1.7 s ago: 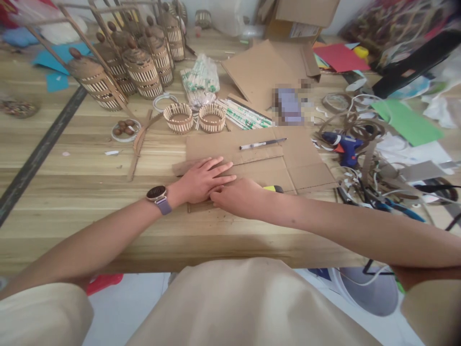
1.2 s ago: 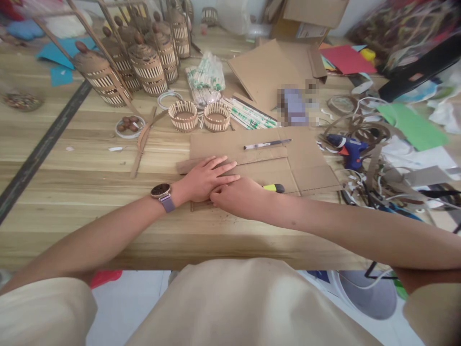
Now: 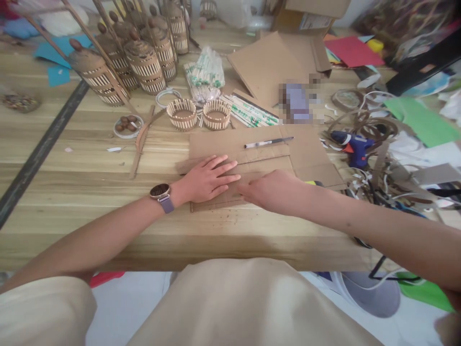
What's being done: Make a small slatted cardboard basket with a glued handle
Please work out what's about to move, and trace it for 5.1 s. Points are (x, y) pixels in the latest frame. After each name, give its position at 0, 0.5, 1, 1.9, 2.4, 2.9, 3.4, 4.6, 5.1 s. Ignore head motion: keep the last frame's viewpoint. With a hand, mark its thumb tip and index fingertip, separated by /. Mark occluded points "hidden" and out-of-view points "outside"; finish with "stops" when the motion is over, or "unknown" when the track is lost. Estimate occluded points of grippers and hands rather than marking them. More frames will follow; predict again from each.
yellow and black utility knife: (308, 184) (263, 193) (274, 192) (296, 189) (258, 195) (254, 195) hidden (255, 195) (251, 195)
right hand: (246, 196)/(242, 192) (221, 199)/(216, 199) unknown

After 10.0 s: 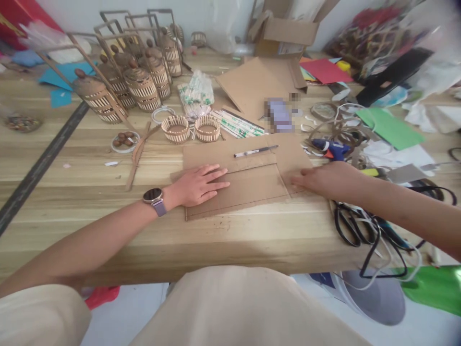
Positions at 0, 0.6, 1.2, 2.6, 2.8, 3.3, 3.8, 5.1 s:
yellow and black utility knife: (366, 172) (258, 227) (241, 240) (241, 240) (241, 240) (241, 240) (241, 240) (341, 209)
creased brown cardboard sheet: (249, 177) (250, 176) (251, 175) (258, 151) (248, 142) (256, 145) (267, 160) (210, 203)
left hand: (216, 192)/(228, 185) (215, 183)/(221, 174) (211, 222)/(213, 202) (174, 123)/(162, 123) (179, 102)/(165, 117) (181, 113)/(172, 120) (193, 180)/(207, 165) (194, 244)/(203, 231)
right hand: (289, 184)/(287, 174) (213, 242)/(210, 223) (305, 197)/(284, 189) (372, 136)/(346, 142) (344, 117)/(325, 119) (348, 123)/(327, 123) (363, 175)/(369, 169) (345, 218)/(328, 219)

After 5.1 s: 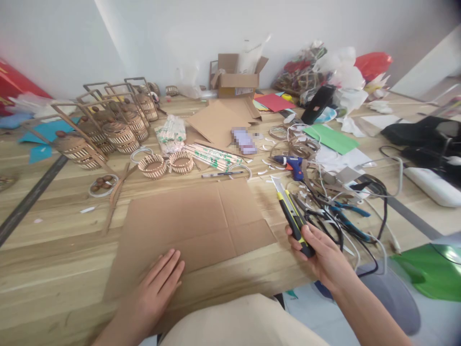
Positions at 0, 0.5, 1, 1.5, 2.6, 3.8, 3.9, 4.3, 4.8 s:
yellow and black utility knife: (292, 217) (279, 223) (300, 226) (317, 235) (290, 224) (285, 222) (284, 222) (282, 223) (284, 215)
creased brown cardboard sheet: (189, 233) (189, 237) (188, 236) (192, 222) (185, 211) (191, 204) stops
left hand: (174, 283)/(184, 265) (181, 278)/(183, 264) (185, 268)/(184, 266) (231, 274)/(243, 235) (217, 241)/(235, 228) (242, 227)/(250, 216) (239, 226)/(248, 213) (230, 229)/(242, 219) (237, 224)/(247, 213)
right hand: (300, 225)/(291, 228) (285, 232)/(278, 239) (303, 227)/(299, 249) (323, 254)/(319, 237) (298, 230)/(284, 217) (284, 228)/(278, 213) (285, 226)/(278, 212) (283, 230)/(277, 214) (282, 220)/(277, 207)

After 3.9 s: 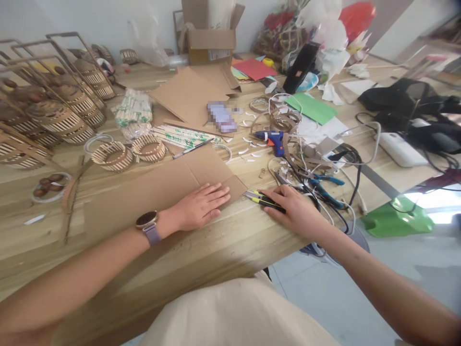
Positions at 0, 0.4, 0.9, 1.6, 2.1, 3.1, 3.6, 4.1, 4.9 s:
yellow and black utility knife: (265, 201) (264, 203) (265, 194) (248, 213) (254, 201) (249, 201) (249, 205) (241, 212) (237, 209)
creased brown cardboard sheet: (166, 195) (165, 195) (169, 193) (170, 194) (179, 197) (178, 194) stops
left hand: (220, 212)/(229, 197) (212, 216)/(224, 203) (219, 210)/(229, 196) (219, 207)/(228, 193) (183, 249)/(194, 216) (188, 237)/(195, 212) unknown
right hand: (266, 205)/(260, 191) (264, 209)/(258, 193) (264, 200)/(258, 187) (248, 220)/(241, 205) (251, 205)/(247, 192) (249, 205)/(244, 190) (250, 209)/(242, 196) (242, 217)/(235, 203) (239, 215)/(231, 201)

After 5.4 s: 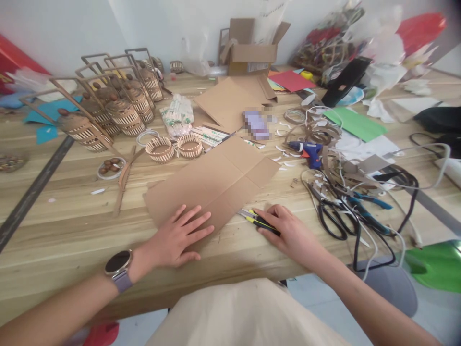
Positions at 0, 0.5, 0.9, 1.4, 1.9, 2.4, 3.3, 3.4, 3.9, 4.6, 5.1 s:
yellow and black utility knife: (259, 222) (258, 221) (254, 226) (249, 228) (243, 237) (236, 243) (221, 265) (216, 264) (261, 244) (274, 239) (274, 239)
creased brown cardboard sheet: (212, 187) (213, 184) (211, 184) (212, 185) (213, 186) (212, 186) (215, 185) (214, 186) (215, 186) (214, 183) (215, 176)
left hand: (201, 258)/(214, 228) (210, 248)/(221, 220) (210, 248)/(221, 219) unknown
right hand: (261, 227)/(252, 211) (261, 226)/(252, 210) (257, 233)/(249, 215) (252, 236)/(245, 218) (246, 242)/(237, 223) (244, 249)/(233, 231) (231, 267)/(215, 252) (229, 268)/(214, 253) (271, 248)/(255, 233) (280, 167)/(271, 158) (284, 157)/(286, 149)

